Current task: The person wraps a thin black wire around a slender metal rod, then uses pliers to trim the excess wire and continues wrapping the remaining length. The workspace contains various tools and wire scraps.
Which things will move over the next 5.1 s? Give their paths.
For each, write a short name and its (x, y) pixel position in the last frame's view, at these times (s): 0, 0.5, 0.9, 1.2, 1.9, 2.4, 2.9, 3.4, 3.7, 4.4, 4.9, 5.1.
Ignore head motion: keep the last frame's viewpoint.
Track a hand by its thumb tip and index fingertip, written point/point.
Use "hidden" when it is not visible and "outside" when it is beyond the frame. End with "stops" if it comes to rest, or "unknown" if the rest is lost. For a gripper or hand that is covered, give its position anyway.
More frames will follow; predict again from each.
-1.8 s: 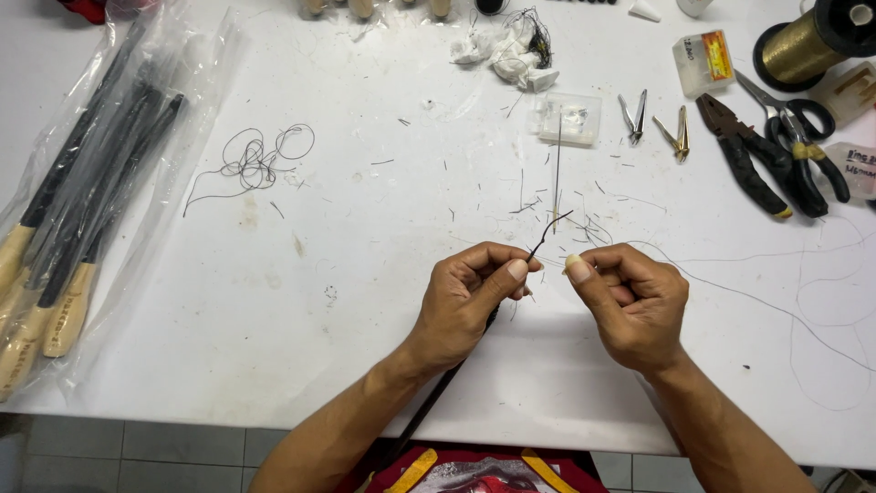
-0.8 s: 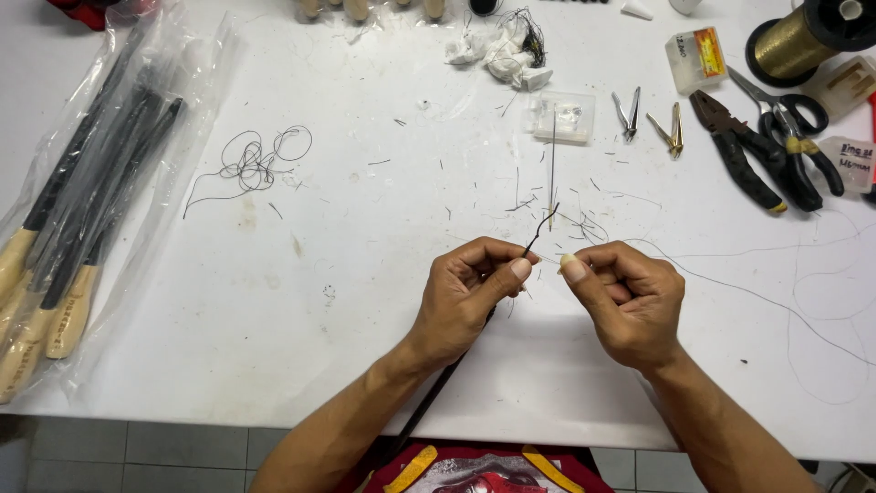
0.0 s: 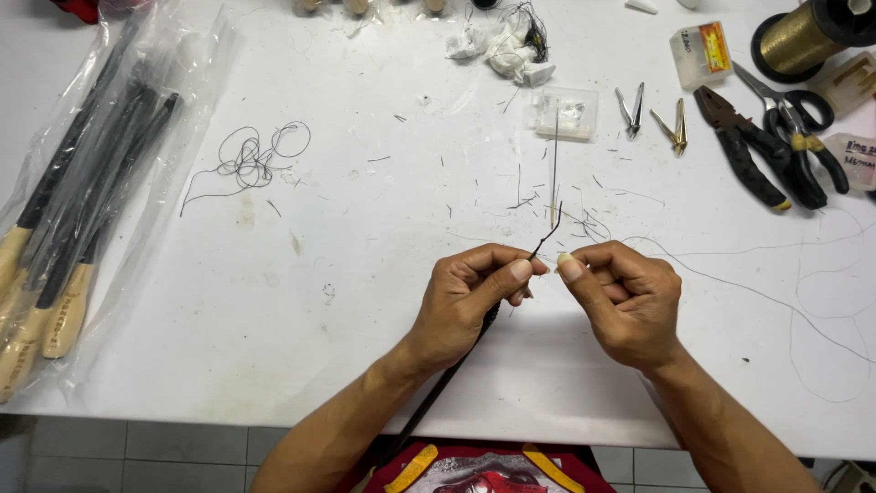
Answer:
slender black rod with cord tip: (486, 325) (488, 326) (488, 327) (489, 327) (491, 329) (484, 337) (482, 336) (477, 337) (476, 341) (475, 341) (467, 338) (465, 337)
long thin black wrapping thread: (710, 277) (711, 277) (712, 278) (712, 278) (712, 279) (720, 289) (719, 290) (718, 296) (722, 302) (722, 303) (712, 298) (702, 295)
left hand: (528, 265)/(544, 262) (525, 266)/(549, 267) (524, 265)/(549, 264) (528, 272)/(533, 262) (532, 265)/(549, 268) (534, 258)/(549, 263) (548, 277)/(542, 260) (543, 266)/(543, 260) (545, 261)/(537, 267) (535, 257)/(529, 272) (528, 257)/(522, 268) (525, 256)/(520, 269)
right hand: (567, 266)/(564, 276) (569, 267)/(566, 277) (568, 265)/(564, 275) (569, 266)/(565, 274) (567, 267)/(564, 277) (565, 269)/(563, 279) (566, 267)/(564, 279) (555, 264)/(553, 273) (540, 260)/(539, 246) (521, 251)/(527, 247) (661, 136)/(666, 120) (652, 140)/(672, 132)

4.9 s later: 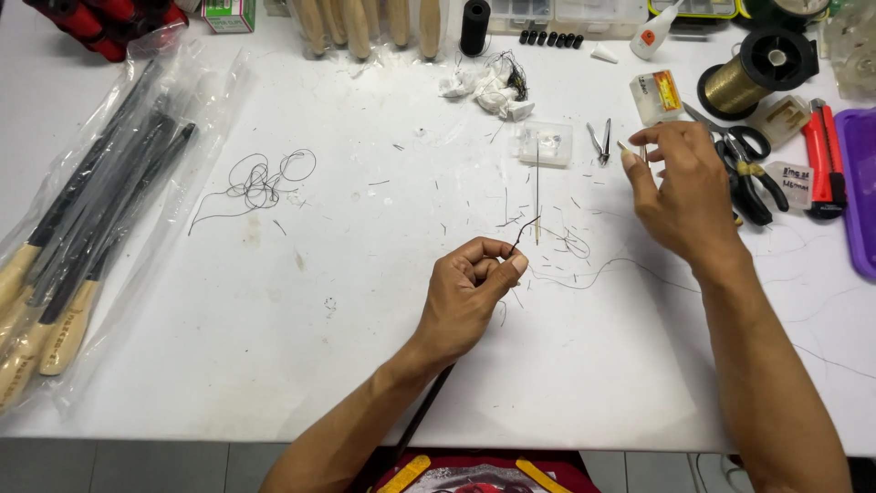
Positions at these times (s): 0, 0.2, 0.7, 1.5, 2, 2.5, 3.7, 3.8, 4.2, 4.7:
gold nail clipper: (637, 155) (631, 158) (580, 226) (546, 245) (545, 249) (545, 248) (545, 254) (546, 254) (546, 256) (628, 187)
long thin black wrapping thread: (682, 286) (673, 284) (717, 296) (691, 288) (688, 286) (687, 286) (685, 285) (686, 286) (687, 286) (724, 300)
right hand: (630, 158)/(634, 145) (624, 164)/(640, 158) (575, 221)/(580, 238) (546, 268)/(570, 230) (546, 270)/(567, 241) (547, 273)/(573, 240) (547, 277)/(570, 239) (547, 277)/(571, 242) (548, 278)/(567, 246) (620, 198)/(659, 182)

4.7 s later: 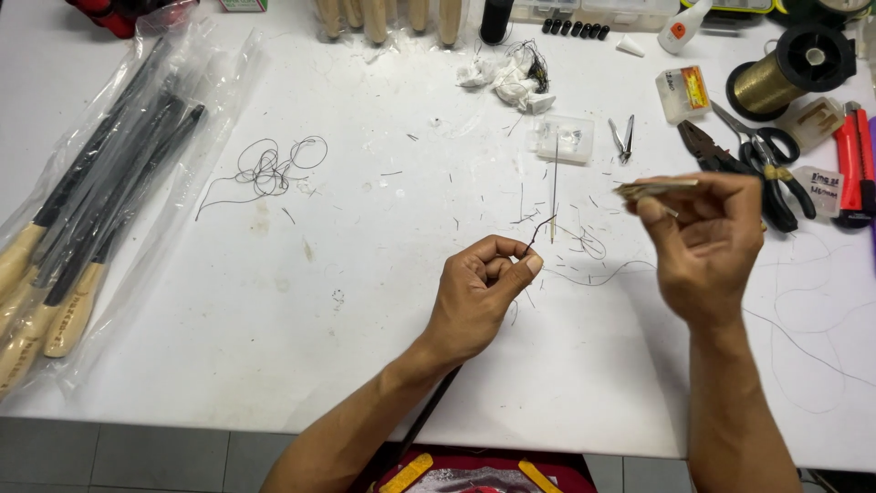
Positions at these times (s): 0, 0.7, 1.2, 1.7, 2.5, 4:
long thin black wrapping thread: (753, 314) (713, 299) (705, 287) stops
left hand: (537, 260)/(531, 270) (536, 259)/(533, 268) (535, 265)/(527, 259) (526, 262)/(512, 265) (518, 255)/(527, 258) (527, 262)/(531, 259)
right hand: (645, 201)/(688, 187) (569, 261)/(549, 216) (555, 273)/(558, 286) (571, 272)/(571, 285) (575, 264)/(575, 277) (576, 267)/(575, 278)

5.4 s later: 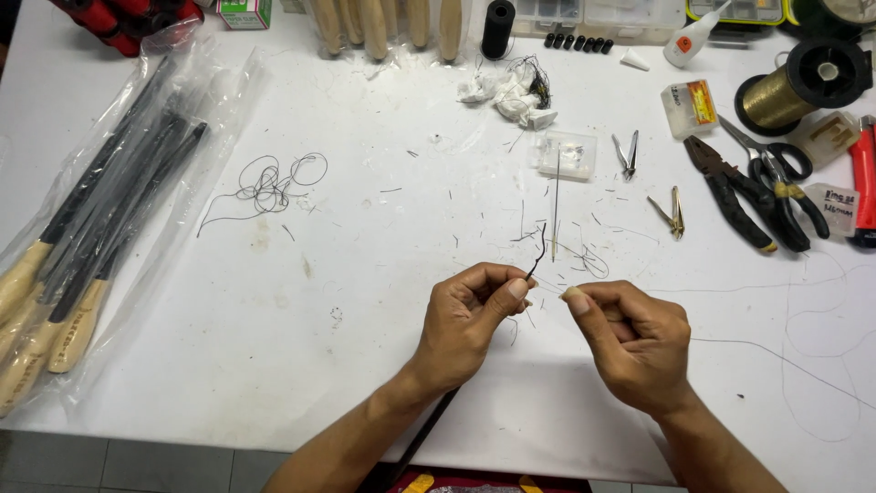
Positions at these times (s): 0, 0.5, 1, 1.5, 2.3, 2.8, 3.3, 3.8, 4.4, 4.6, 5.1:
left hand: (521, 285)/(529, 285) (524, 287)/(542, 293) (527, 291)/(543, 291) (538, 300)/(531, 289) (534, 299)/(534, 275) (528, 299)/(536, 277) (527, 299)/(535, 276) (525, 293)/(529, 284) (527, 295)/(532, 290) (526, 295)/(534, 290) (521, 289)/(534, 292)
right hand: (576, 298)/(571, 303) (574, 297)/(567, 300) (574, 296)/(568, 299) (575, 298)/(569, 301) (575, 300)/(570, 303) (570, 307)/(567, 309) (557, 310)/(552, 313) (568, 313)/(550, 300) (562, 305)/(565, 304) (563, 304)/(568, 305) (569, 301)/(573, 302)

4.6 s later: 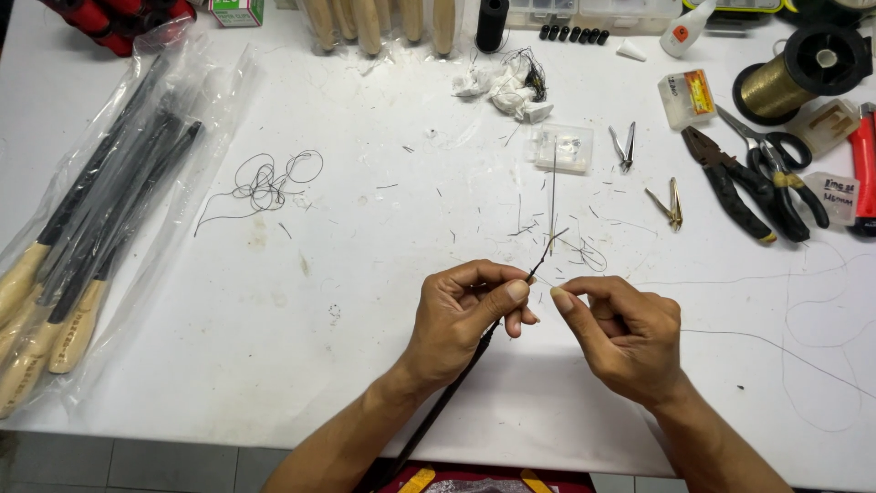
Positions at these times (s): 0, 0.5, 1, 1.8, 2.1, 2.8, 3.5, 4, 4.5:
left hand: (522, 289)/(530, 283) (517, 282)/(530, 286) (514, 276)/(532, 278) (528, 297)/(529, 286) (523, 291)/(531, 290) (535, 301)/(545, 299) (528, 289)/(550, 287) (532, 293)/(542, 291) (535, 291)/(549, 296)

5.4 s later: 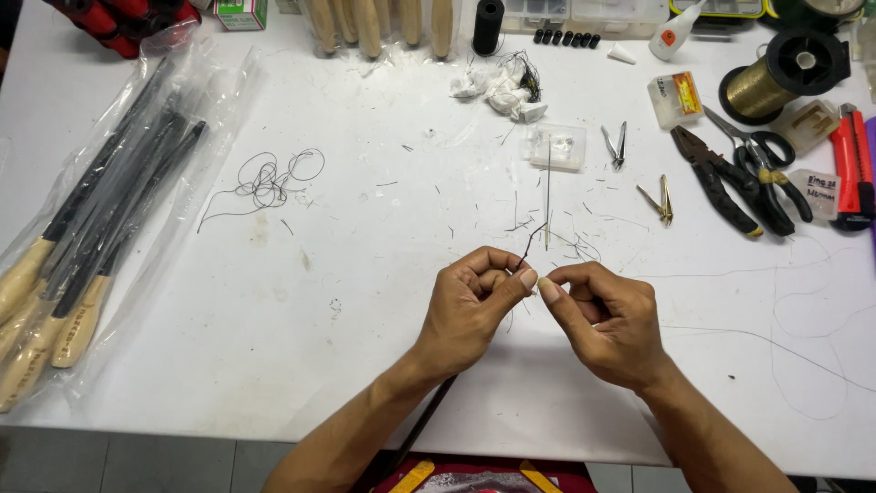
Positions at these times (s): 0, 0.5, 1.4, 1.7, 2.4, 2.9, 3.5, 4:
long metal needle: (547, 194) (546, 196) (604, 173) (605, 173) (581, 299) (572, 297) stops
long thin black wrapping thread: (705, 329) (724, 336) (662, 321) (662, 321) (756, 348) (747, 345) stops
left hand: (534, 276)/(531, 273) (520, 267)/(519, 269) (517, 268)/(517, 269) (517, 267)/(518, 268) (519, 267)/(511, 277) stops
right hand: (547, 288)/(544, 289) (545, 191)/(558, 201) (609, 172)/(607, 174) (611, 172)/(609, 172) (586, 301)/(587, 309) (576, 297)/(578, 299) stops

